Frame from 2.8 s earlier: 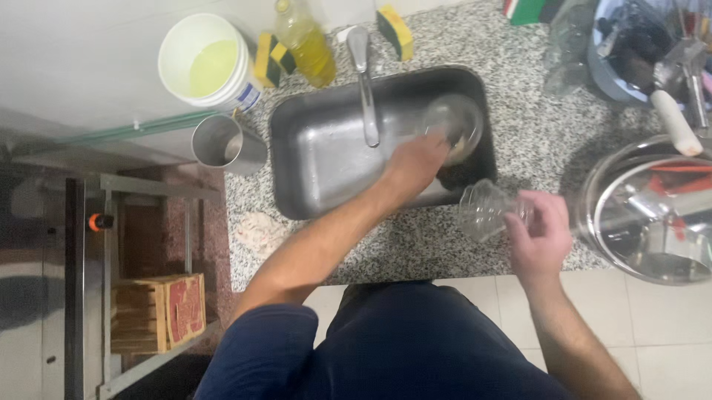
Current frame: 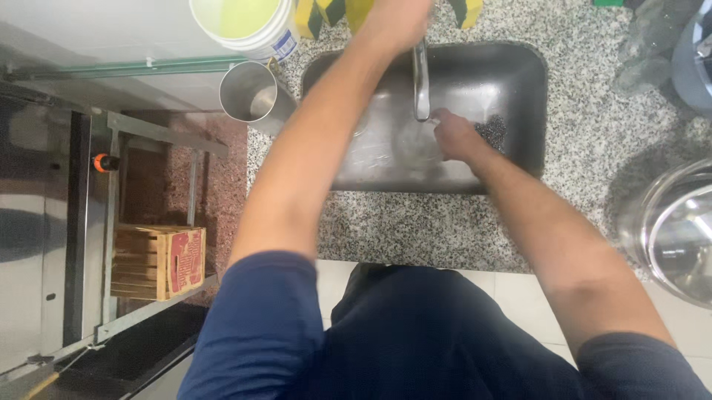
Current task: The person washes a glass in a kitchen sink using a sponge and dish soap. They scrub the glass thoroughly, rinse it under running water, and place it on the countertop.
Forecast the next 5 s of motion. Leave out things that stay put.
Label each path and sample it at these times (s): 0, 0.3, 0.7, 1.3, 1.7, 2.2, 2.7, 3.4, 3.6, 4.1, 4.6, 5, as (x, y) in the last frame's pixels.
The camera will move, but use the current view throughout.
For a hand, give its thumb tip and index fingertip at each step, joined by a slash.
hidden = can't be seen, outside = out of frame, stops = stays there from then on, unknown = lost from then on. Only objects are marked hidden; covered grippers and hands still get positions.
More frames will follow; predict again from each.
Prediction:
clear glass cup: (418, 144) (414, 146) (405, 144) (391, 140) (399, 144) (398, 145) (393, 138) (415, 152) (403, 140) (414, 143) stops
left hand: (423, 10)/(431, 6) (416, 146)/(413, 135) (415, 136)/(417, 142) (383, 124)/(391, 129) (399, 134)/(404, 132) (410, 143)/(414, 134) (421, 177)/(417, 170) (421, 172)/(419, 168) (418, 160)/(416, 158) (414, 154)/(413, 152) (397, 122)/(398, 115) (431, 4)/(415, 13)
right hand: (437, 136)/(434, 118) (429, 136)/(426, 124) (420, 118)/(425, 120) (397, 134)/(408, 115) (414, 138)/(418, 117) (419, 130)/(414, 115) (407, 126)/(411, 128) (417, 121)/(429, 127) (411, 117)/(417, 125) (421, 118)/(428, 122) (421, 127)/(432, 132) (426, 130)/(430, 133)

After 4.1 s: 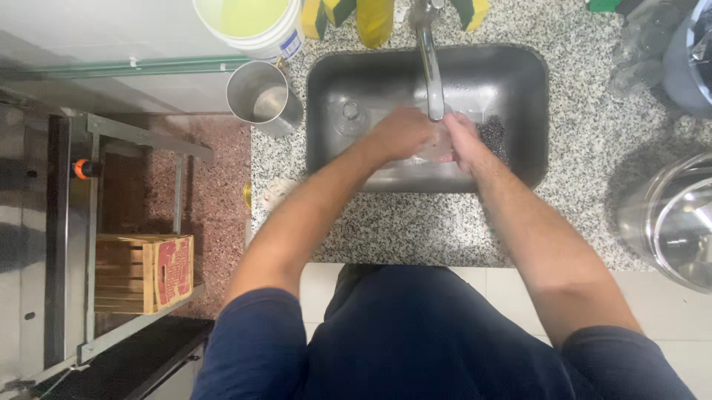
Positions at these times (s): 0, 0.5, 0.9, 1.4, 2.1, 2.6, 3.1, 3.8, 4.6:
clear glass cup: (432, 142) (426, 149) (430, 147) (462, 122) (449, 122) (434, 136) (467, 126) (402, 147) (403, 146)
yellow and green sponge: (472, 14) (472, 14) (472, 14) (472, 14) (472, 14) (472, 14) (472, 14) (472, 14) (492, 57)
yellow dish soap bottle: (375, 22) (375, 22) (375, 22) (375, 22) (375, 22) (375, 22) (375, 22) (375, 22) outside
left hand: (428, 154)/(426, 151) (414, 121)/(415, 114) (453, 3)/(436, 11) (419, 107)/(414, 100) (433, 138)/(428, 102) (431, 151)/(427, 150) (399, 155)/(398, 158) (387, 166)/(384, 147) (399, 3)/outside
right hand: (436, 117)/(439, 121) (436, 126)/(443, 131) (444, 129)/(443, 131) (453, 148)/(475, 100) (463, 125)/(467, 115) (435, 124)/(447, 120) (474, 126)/(490, 121) (409, 146)/(411, 141) (502, 61)/(510, 51)

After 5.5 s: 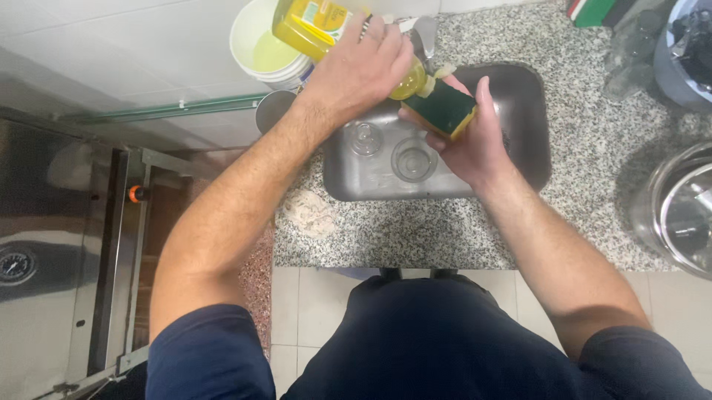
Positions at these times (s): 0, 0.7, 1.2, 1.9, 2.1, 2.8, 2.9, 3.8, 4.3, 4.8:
clear glass cup: (413, 161) (413, 161) (413, 161) (413, 161) (413, 161) (404, 157) (389, 157) (371, 154) (364, 149) (367, 144)
yellow and green sponge: (441, 108) (445, 113) (487, 132) (489, 122) (470, 135) (395, 173) (389, 171) (335, 172) (330, 156) (338, 143)
yellow dish soap bottle: (339, 40) (378, 15) (374, 18) (377, 41) stops
left hand: (393, 57)/(402, 43) (396, 43)/(382, 6) (384, 50)/(354, 17) (384, 196)/(377, 172) (406, 192)/(398, 165) (377, 175)/(364, 159) (372, 167)/(360, 159) (350, 140)/(363, 141) (342, 142)/(351, 136) (349, 138)/(350, 123)
right hand: (485, 79)/(432, 79) (450, 109)/(455, 89) (520, 100)/(506, 118) (484, 121)/(486, 115) (461, 110)/(464, 126) (397, 187)/(400, 182) (390, 186)/(392, 179) (361, 181)/(337, 181) (339, 157)/(339, 143) (353, 142)/(346, 136)

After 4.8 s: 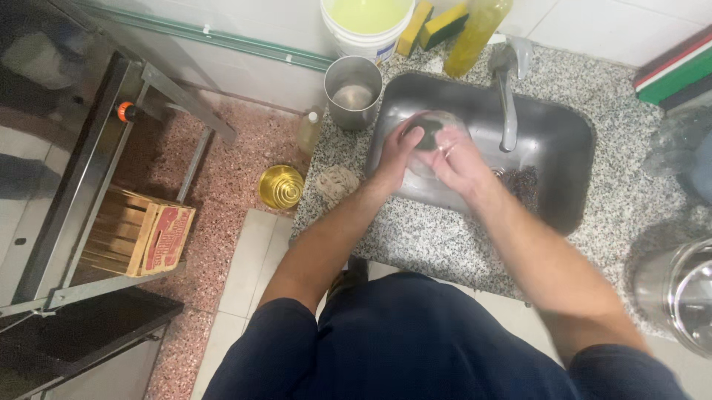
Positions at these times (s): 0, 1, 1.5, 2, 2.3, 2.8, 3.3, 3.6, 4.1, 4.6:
yellow and green sponge: (426, 134) (431, 125) (431, 154) (433, 167) (415, 165) (425, 170) (421, 141) (423, 168) (455, 148) (431, 166)
left hand: (428, 132)/(426, 116) (433, 127)/(422, 105) (450, 132)/(429, 112) (440, 148)/(428, 114) (430, 150)/(414, 126) (435, 144)/(416, 120) (432, 144)/(416, 120) (445, 151)/(430, 111) (455, 169)/(446, 106) (447, 142)/(428, 114)
right hand: (425, 136)/(420, 128) (447, 142)/(441, 119) (425, 175)/(428, 158) (428, 176)/(427, 180) (445, 224)/(415, 177) (417, 216)/(418, 179) (443, 176)/(423, 168) (439, 176)/(423, 165) (481, 141)/(459, 137) (424, 203)/(421, 171)

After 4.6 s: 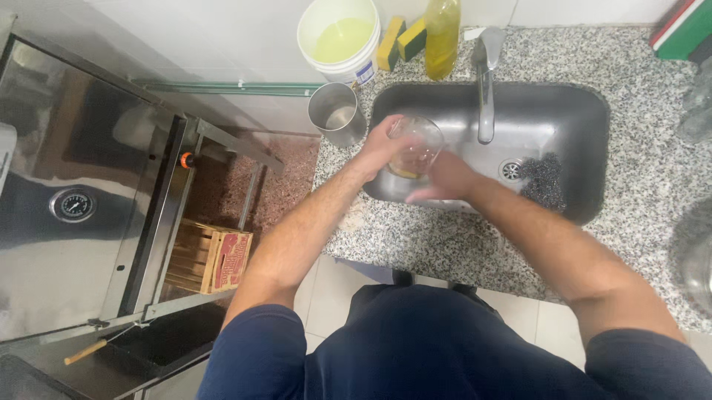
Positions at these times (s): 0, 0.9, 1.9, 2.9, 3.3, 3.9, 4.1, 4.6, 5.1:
yellow and green sponge: (406, 170) (404, 174) (424, 152) (422, 154) (411, 172) (402, 153) (394, 158) (392, 143) (399, 163)
left hand: (422, 145)/(406, 122) (416, 152)/(406, 122) (415, 145)/(398, 122) (419, 146)/(407, 129) (400, 139)/(401, 132) (409, 143)/(407, 130) (406, 143)/(405, 134) (416, 138)/(409, 120) (408, 146)/(402, 132)
right hand: (402, 205)/(400, 176) (405, 214)/(402, 179) (422, 141)/(414, 148) (411, 135)/(415, 151) (418, 184)/(414, 167) (416, 170)/(418, 178) (413, 168)/(414, 178) (394, 138)/(387, 139) (391, 179)/(387, 166)

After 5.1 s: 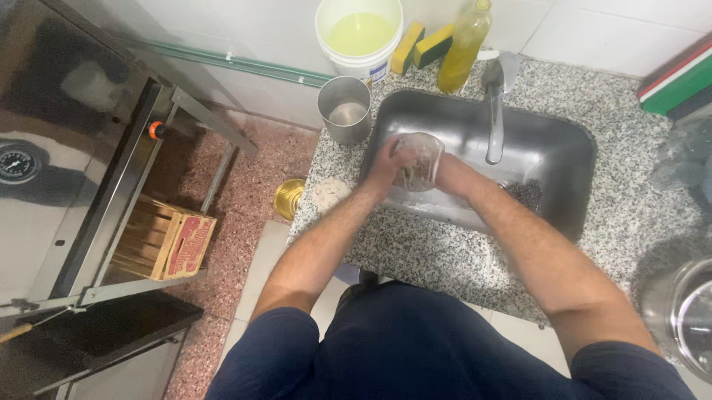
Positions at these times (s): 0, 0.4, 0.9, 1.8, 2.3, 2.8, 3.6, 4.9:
clear glass cup: (416, 161) (419, 161) (432, 172) (447, 177) (453, 174) (447, 167) (441, 177) (417, 158)
yellow and green sponge: (413, 170) (410, 151) (435, 179) (477, 166) (475, 174) (474, 181) (463, 177) (403, 145)
left hand: (420, 155)/(411, 139) (425, 153)/(418, 133) (442, 163)/(435, 138) (458, 152)/(444, 157) (449, 152)/(442, 165) (454, 152)/(444, 179) (442, 195)/(440, 199) (424, 150)/(406, 127)
right hand: (404, 185)/(398, 172) (417, 163)/(414, 155) (425, 164)/(428, 159) (472, 170)/(473, 168) (469, 185)/(468, 180) (458, 193)/(460, 185) (461, 204)/(466, 197) (404, 161)/(406, 161)

